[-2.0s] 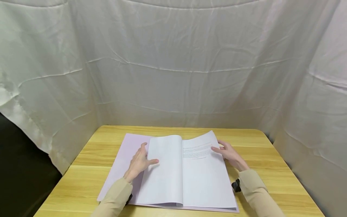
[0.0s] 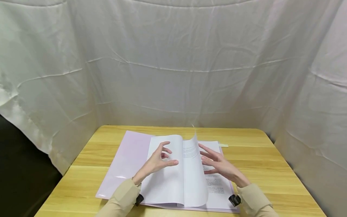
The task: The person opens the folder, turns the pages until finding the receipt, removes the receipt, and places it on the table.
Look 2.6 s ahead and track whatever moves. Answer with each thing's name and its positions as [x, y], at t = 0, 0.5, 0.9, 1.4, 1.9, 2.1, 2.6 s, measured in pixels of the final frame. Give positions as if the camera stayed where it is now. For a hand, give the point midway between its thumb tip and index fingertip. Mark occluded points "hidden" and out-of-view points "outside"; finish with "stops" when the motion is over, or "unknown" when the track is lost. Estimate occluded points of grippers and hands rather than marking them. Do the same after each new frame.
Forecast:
white printed page: [195, 168] [192, 167] [189, 167] [185, 164] [182, 164] [181, 164] [176, 164]
left hand: [175, 151] [179, 150] [181, 148] [183, 146] [178, 148] [174, 149] [167, 150]
right hand: [202, 152] [198, 152] [195, 152] [193, 153] [194, 154] [195, 154] [200, 153]

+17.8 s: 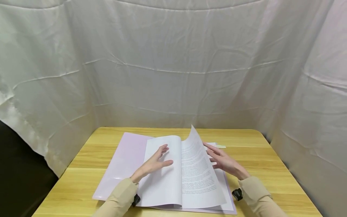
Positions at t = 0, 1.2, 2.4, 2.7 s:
white printed page: [199, 169] [188, 167] [177, 168] [171, 169]
left hand: [171, 153] [180, 147] [166, 149] [161, 152]
right hand: [205, 147] [192, 153] [200, 146] [203, 143]

